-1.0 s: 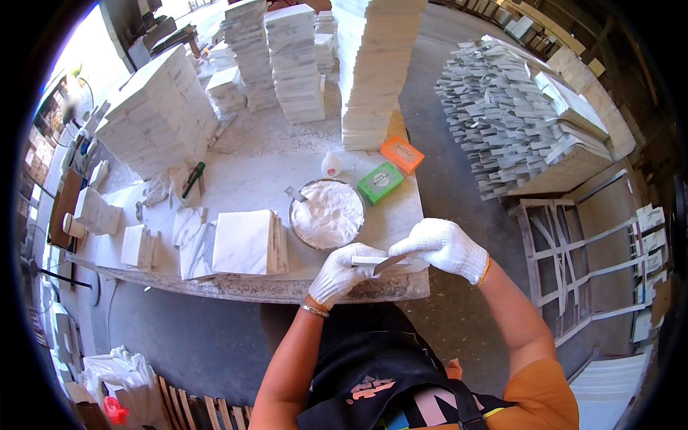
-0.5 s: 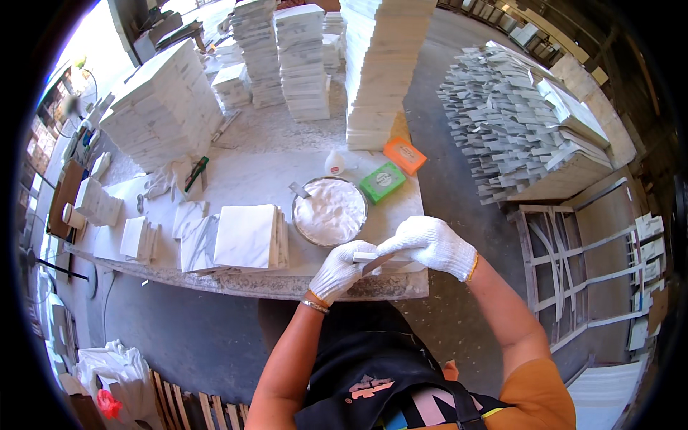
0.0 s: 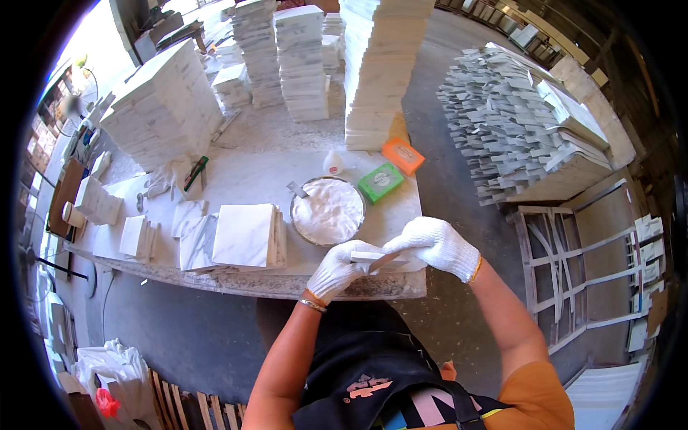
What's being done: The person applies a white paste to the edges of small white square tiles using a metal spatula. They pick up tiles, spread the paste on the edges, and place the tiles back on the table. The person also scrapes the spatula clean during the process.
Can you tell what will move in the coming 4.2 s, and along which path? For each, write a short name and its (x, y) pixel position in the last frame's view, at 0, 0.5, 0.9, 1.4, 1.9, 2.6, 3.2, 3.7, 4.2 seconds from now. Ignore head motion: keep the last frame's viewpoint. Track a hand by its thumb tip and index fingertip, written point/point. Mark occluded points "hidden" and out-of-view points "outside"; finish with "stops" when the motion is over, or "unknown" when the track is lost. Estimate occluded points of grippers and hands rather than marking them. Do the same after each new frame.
flat metal spatula blade: (386, 259) (392, 255) (395, 250) (398, 243) (404, 243) (403, 247) (381, 248) hidden hidden
right hand: (407, 254)/(390, 248) (414, 256)/(401, 245) (415, 256)/(408, 242) (416, 256)/(411, 241) (420, 257)/(416, 241) (414, 264)/(411, 247) (401, 264)/(397, 243) (360, 214)/(355, 214) (426, 192)/(422, 180)

